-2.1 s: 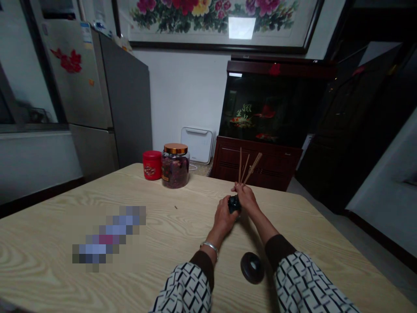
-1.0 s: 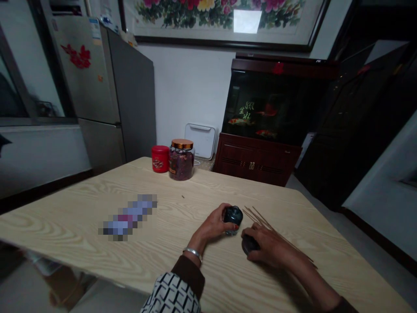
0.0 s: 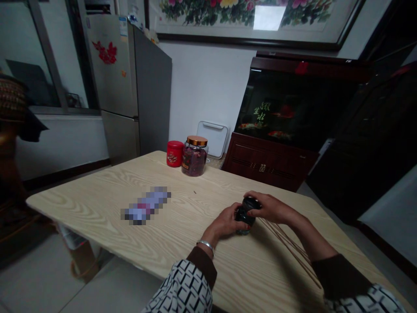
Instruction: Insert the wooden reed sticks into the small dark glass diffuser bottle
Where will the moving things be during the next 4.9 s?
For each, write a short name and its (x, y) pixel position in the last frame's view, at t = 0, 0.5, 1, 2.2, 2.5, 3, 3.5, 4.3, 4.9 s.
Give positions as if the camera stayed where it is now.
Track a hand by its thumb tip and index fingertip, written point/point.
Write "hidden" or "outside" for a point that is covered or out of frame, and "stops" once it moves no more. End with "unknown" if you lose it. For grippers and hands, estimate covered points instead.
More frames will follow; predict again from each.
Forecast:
small dark glass diffuser bottle: (245, 218) (246, 218) (246, 219) (246, 218) (248, 218) (266, 229) (266, 229) (249, 214) (249, 215)
round dark lid: (251, 203) (251, 203) (252, 204) (251, 204) (252, 203) (270, 212) (270, 212) (254, 202) (254, 202)
left hand: (248, 229)/(248, 209) (248, 229)/(248, 208) (249, 229)/(249, 209) (249, 227)/(248, 208) (237, 215)/(236, 198) (251, 199)/(244, 227) (235, 187)/(236, 227) (257, 222)/(248, 205) (255, 221)/(250, 208)
right hand: (251, 212)/(245, 199) (247, 205)/(242, 189) (247, 208)/(243, 188) (247, 209)/(247, 202) (249, 206)/(251, 194) (319, 214)/(303, 248) (336, 215)/(318, 255) (247, 202)/(258, 199) (250, 211)/(244, 187)

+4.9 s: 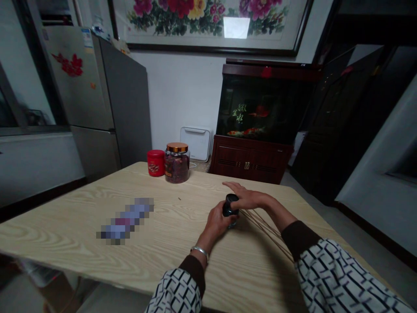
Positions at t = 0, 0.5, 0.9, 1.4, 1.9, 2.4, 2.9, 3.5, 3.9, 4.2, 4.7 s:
round dark lid: (232, 199) (231, 197) (231, 197) (247, 216) (241, 239) stops
wooden reed stick: hidden hidden hidden hidden hidden (267, 226) (259, 179) (243, 182) (240, 182) stops
right hand: (229, 208)/(224, 186) (226, 204)/(228, 187) (226, 207)/(230, 191) (243, 218)/(251, 209) (259, 230)/(260, 227) (270, 228)/(270, 232) (252, 183)/(254, 186) (238, 195)/(240, 198) (265, 221)/(266, 224) (265, 226)/(265, 230) (266, 227)/(264, 231)

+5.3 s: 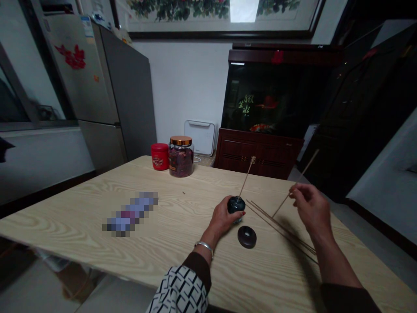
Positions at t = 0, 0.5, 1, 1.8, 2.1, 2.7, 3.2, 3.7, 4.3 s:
wooden reed stick: (296, 183) (276, 175) (257, 176) (257, 176) (257, 176) (257, 176) (257, 176) hidden hidden
wooden reed stick: hidden hidden hidden (275, 217) (291, 186) (278, 172) (262, 175) (259, 178) (259, 178)
right hand: (291, 190)/(291, 190) (268, 179)/(270, 181) (254, 198)/(252, 199) (275, 217)/(273, 219) (287, 189)/(287, 187) (270, 177)/(270, 175) (254, 182)/(255, 183) (273, 209)/(272, 210) (284, 220)/(283, 223)

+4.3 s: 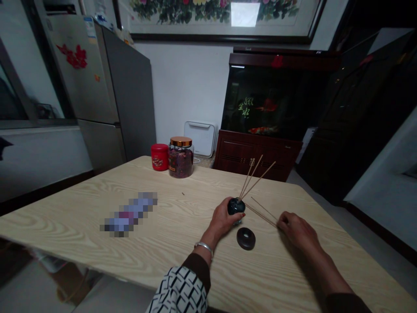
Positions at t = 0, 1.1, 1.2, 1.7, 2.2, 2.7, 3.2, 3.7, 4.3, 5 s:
wooden reed stick: (281, 223) (260, 178) (256, 178) (255, 184) (255, 184) (255, 184) hidden hidden hidden hidden
wooden reed stick: hidden hidden hidden (278, 227) (278, 225) (290, 183) (266, 175) (253, 177) stops
wooden reed stick: hidden hidden hidden hidden hidden (270, 225) (270, 225) (270, 225) (280, 226) (271, 173)
right hand: (283, 222)/(281, 224) (250, 187)/(252, 189) (246, 190)/(247, 193) (281, 227)/(280, 231) (280, 225)/(278, 225) (275, 191)/(276, 190) (254, 185)/(254, 187) (267, 210)/(266, 212) (283, 226)/(281, 228) (261, 182)/(262, 182)

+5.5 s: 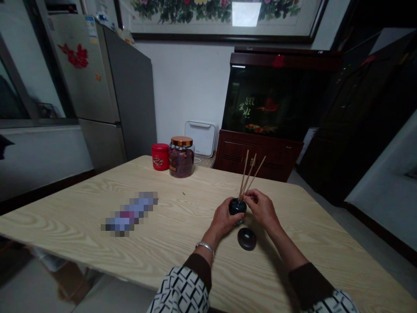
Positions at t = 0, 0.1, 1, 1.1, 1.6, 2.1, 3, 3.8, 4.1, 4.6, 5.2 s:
small dark glass diffuser bottle: (237, 209) (238, 209) (238, 208) (239, 208) (237, 193) (239, 192) (239, 192) (237, 192) (236, 201) (236, 202) (236, 205)
left hand: (244, 215)/(238, 200) (244, 215)/(237, 200) (243, 218)/(237, 199) (242, 220)/(234, 196) (231, 212)/(228, 196) (237, 213)/(233, 193) (232, 197)/(227, 150) (230, 207)/(228, 195) (239, 209)/(230, 191) (240, 210)/(234, 194) (241, 211)/(234, 195)
right hand: (245, 195)/(245, 196) (250, 197)/(250, 199) (239, 214)/(243, 200) (237, 213)/(240, 201) (236, 192)/(240, 186) (257, 213)/(258, 196) (315, 199)/(306, 159) (234, 190)/(239, 182) (234, 194)/(236, 190) (268, 158)/(262, 167) (260, 221)/(260, 212)

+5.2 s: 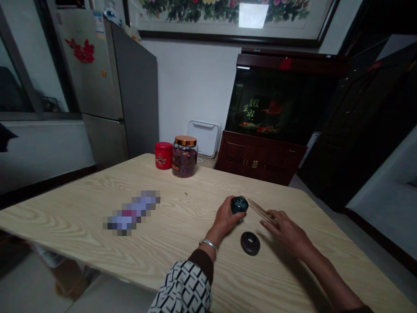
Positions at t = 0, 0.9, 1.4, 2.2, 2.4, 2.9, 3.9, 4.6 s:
round dark lid: (250, 243) (242, 192) (243, 192) (243, 192) (241, 193) stops
right hand: (263, 224)/(263, 216) (240, 194)/(247, 191) (240, 197)/(238, 190) (238, 198)/(237, 191) (234, 191)/(237, 181) (238, 194)/(241, 177) (236, 198)/(241, 193) (236, 198)/(242, 190)

